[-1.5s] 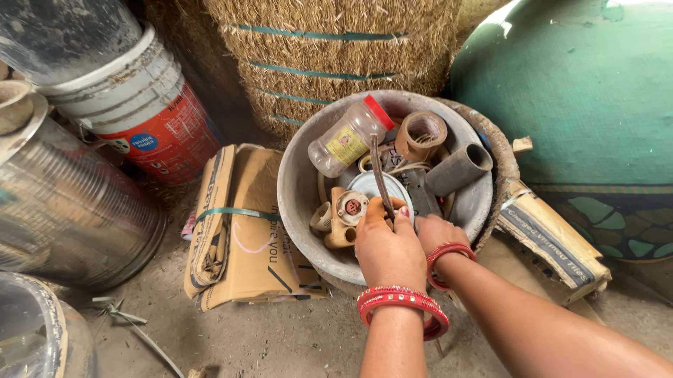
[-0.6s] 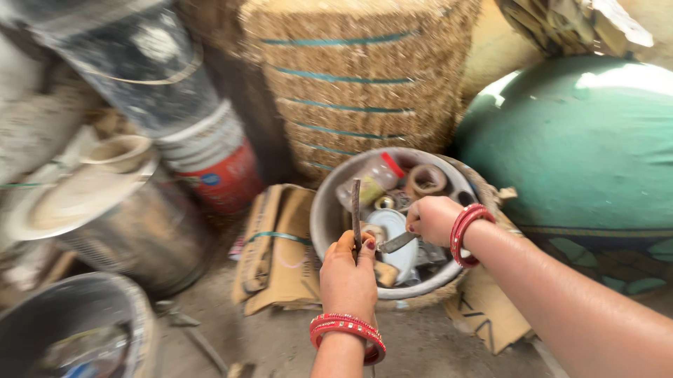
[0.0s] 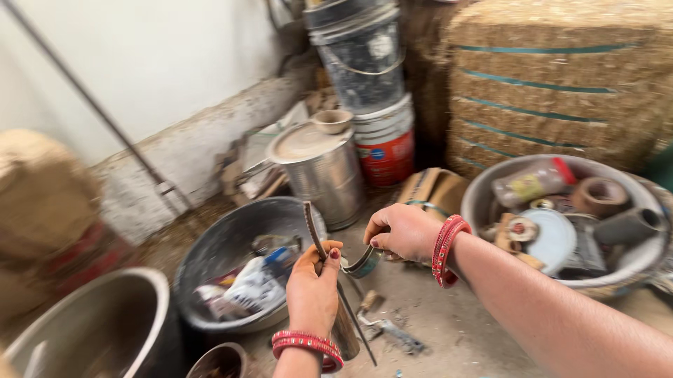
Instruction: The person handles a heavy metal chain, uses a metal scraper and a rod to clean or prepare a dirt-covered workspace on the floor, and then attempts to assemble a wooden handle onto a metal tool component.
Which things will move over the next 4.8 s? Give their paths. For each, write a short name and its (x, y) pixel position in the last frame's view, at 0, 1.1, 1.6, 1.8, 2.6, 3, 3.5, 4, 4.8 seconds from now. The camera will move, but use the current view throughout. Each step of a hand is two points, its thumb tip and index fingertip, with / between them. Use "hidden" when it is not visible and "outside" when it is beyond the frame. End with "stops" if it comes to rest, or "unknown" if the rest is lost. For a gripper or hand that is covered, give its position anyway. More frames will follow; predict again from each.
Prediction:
thin rusty metal rod: (336, 281) (238, 361) (251, 374) (270, 375) hidden hidden hidden hidden hidden
short wooden handle: (344, 331) hidden outside outside outside (300, 360) (292, 364) (273, 376) (287, 366)
curved metal pipe clamp: (357, 262) (264, 321) (265, 324) (267, 322) (261, 321) (266, 305) (261, 303) (266, 294) (269, 292)
curved metal pipe clamp: hidden (263, 331) (268, 329) (269, 328) hidden hidden hidden (280, 318) (285, 322)
left hand: (337, 251)/(338, 251) (232, 351)/(229, 349) (239, 363)/(229, 364) (244, 348)/(245, 349) (262, 319)/(268, 315) (262, 307)/(271, 304) (260, 309)/(266, 304) (247, 313)/(252, 305) (256, 314)/(265, 301)
right hand: (375, 244)/(372, 242) (274, 303)/(276, 302) (275, 308)/(277, 306) (278, 306)/(278, 305) (285, 322)/(288, 321) (281, 306)/(292, 313) (278, 315)/(287, 313) (278, 272)/(285, 290) (281, 281)/(279, 290)

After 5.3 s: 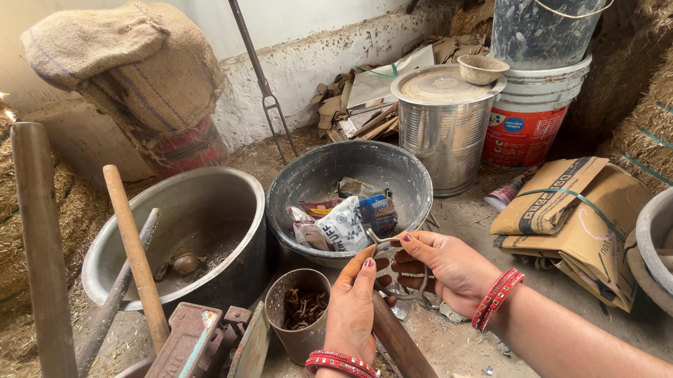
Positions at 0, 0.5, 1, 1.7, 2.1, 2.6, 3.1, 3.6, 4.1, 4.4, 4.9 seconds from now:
short wooden handle: (396, 339) (392, 343) (380, 343) (386, 327) (382, 316) (378, 312) (375, 326) (359, 276) (333, 259) (340, 260) (367, 263)
curved metal pipe clamp: (387, 244) (386, 244) (382, 255) (375, 252) (364, 246) (356, 245) (372, 229) (382, 222) (402, 202) (380, 227) (366, 239)
curved metal pipe clamp: (405, 291) (400, 298) (395, 301) (386, 290) (373, 279) (364, 277) (373, 270) (404, 253) (404, 244) (384, 265) (388, 269)
left hand: (369, 261)/(378, 248) (370, 256)/(377, 252) (372, 259)/(376, 253) (345, 253)/(353, 249) (332, 252)/(340, 246) (316, 255)/(327, 249) (323, 251)/(331, 260) (299, 260)/(298, 263) (343, 256)/(325, 250) (357, 258)/(321, 245) (370, 262)/(346, 256)
right hand: (406, 238)/(393, 247) (399, 242)/(387, 253) (394, 254)/(381, 259) (405, 256)/(396, 274) (402, 269)/(391, 268) (388, 283)/(379, 263) (403, 268)/(402, 264) (413, 251)/(408, 257) (419, 247)/(415, 249) (403, 266)/(403, 266) (400, 267)/(396, 249)

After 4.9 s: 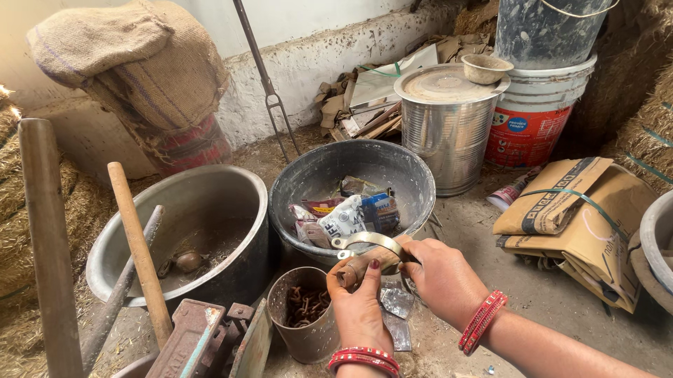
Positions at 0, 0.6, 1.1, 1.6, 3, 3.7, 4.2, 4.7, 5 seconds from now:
short wooden handle: (370, 262) (329, 271) (304, 274) (323, 260) (328, 252) (312, 273) (289, 334) outside (72, 374)
curved metal pipe clamp: (370, 238) (348, 236) (306, 254) (311, 241) (288, 226) (274, 275) (247, 343) outside outside
curved metal pipe clamp: (391, 269) (356, 278) (320, 288) (350, 275) (348, 267) (359, 285) (315, 295) (275, 309) (198, 360)
left hand: (374, 261)/(350, 255) (327, 262)/(303, 259) (290, 261)/(289, 260) (285, 259)/(294, 250) (275, 260)/(289, 249) (254, 280)/(269, 257) (241, 279)/(228, 280) (165, 339)/(156, 339) (98, 367)/(88, 362)
right hand: (404, 266)/(399, 249) (390, 265)/(388, 254) (361, 266)/(360, 257) (358, 263)/(354, 255) (353, 258)/(347, 251) (360, 256)/(357, 264) (345, 274)/(329, 259) (256, 330)/(247, 318) outside/(184, 366)

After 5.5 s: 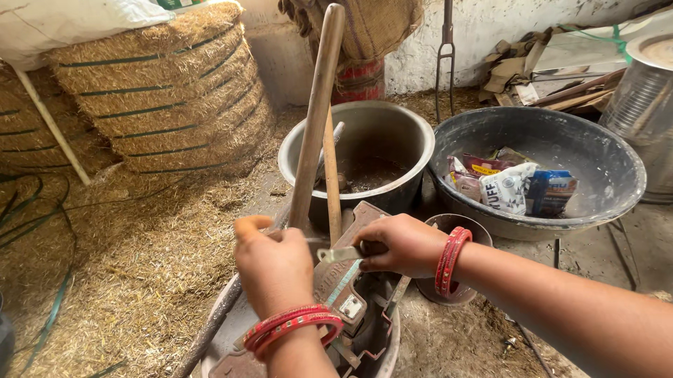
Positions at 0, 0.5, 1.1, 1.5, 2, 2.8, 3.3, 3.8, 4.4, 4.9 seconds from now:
short wooden handle: (273, 235) (261, 233) (277, 222) hidden hidden (381, 241) (297, 269) (284, 255) (294, 251) (302, 253)
curved metal pipe clamp: (345, 253) (344, 295) (347, 290) (347, 290) (347, 290) (347, 290) (347, 290) hidden hidden hidden
curved metal pipe clamp: hidden hidden hidden (395, 234) (448, 201) (403, 243) (344, 279) (339, 306) (348, 310) (352, 313)
left hand: (285, 232)/(265, 226) (273, 228)/(256, 220) (284, 217)/(270, 210) (348, 214)/(335, 213) (439, 237)/(430, 224) (403, 259)/(393, 242) (265, 200)/(259, 216) (235, 191)/(232, 208) (248, 190)/(247, 204) (258, 189)/(254, 201)
right hand: (362, 268)/(358, 247) (352, 291)/(340, 289) (348, 293)/(341, 272) (374, 208)/(365, 215) (464, 166)/(448, 171) (415, 248)/(397, 226) (364, 273)/(351, 261) (350, 303)/(334, 296) (356, 309)/(342, 300) (358, 308)/(339, 296)

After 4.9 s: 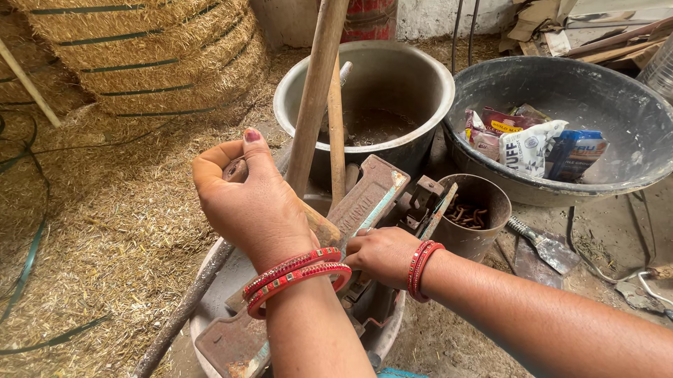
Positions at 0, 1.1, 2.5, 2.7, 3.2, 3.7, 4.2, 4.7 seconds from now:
short wooden handle: (307, 217) (313, 212) (666, 162) outside (666, 158) outside outside (567, 175)
left hand: (251, 128)/(245, 144) (258, 124)/(253, 142) (671, 123)/(640, 106) outside/(630, 119) (672, 141)/(586, 120) (631, 125)/(599, 114) (612, 119)/(603, 116) (514, 146)/(503, 138)
right hand: (364, 280)/(343, 266) (368, 279)/(351, 262) (664, 200)/(647, 162) outside outside/(671, 178) outside outside (605, 216)/(601, 178)

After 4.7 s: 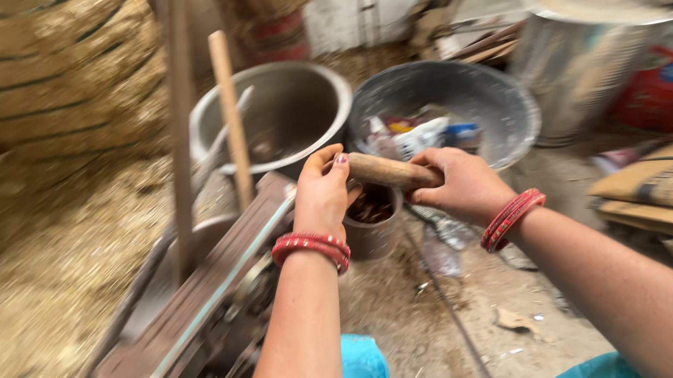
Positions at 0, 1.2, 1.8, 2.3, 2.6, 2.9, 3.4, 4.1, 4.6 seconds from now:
short wooden handle: (387, 172) (211, 232) (220, 221) (258, 246) (254, 229) (256, 247) (271, 248) (232, 220) (216, 233)
left hand: (342, 156)/(343, 149) (182, 199)/(166, 204) (236, 219)/(213, 207) (218, 204)/(198, 201) (214, 201)/(200, 199) (212, 201)/(204, 201) (217, 201)/(208, 200) (242, 228)/(224, 220) (230, 246)/(210, 238)
right hand: (413, 199)/(414, 170) (249, 269)/(249, 251) (234, 284)/(231, 240) (256, 264)/(257, 234) (240, 259)/(251, 222) (253, 270)/(256, 240) (263, 277)/(268, 247) (245, 262)/(250, 235) (275, 316)/(258, 305)

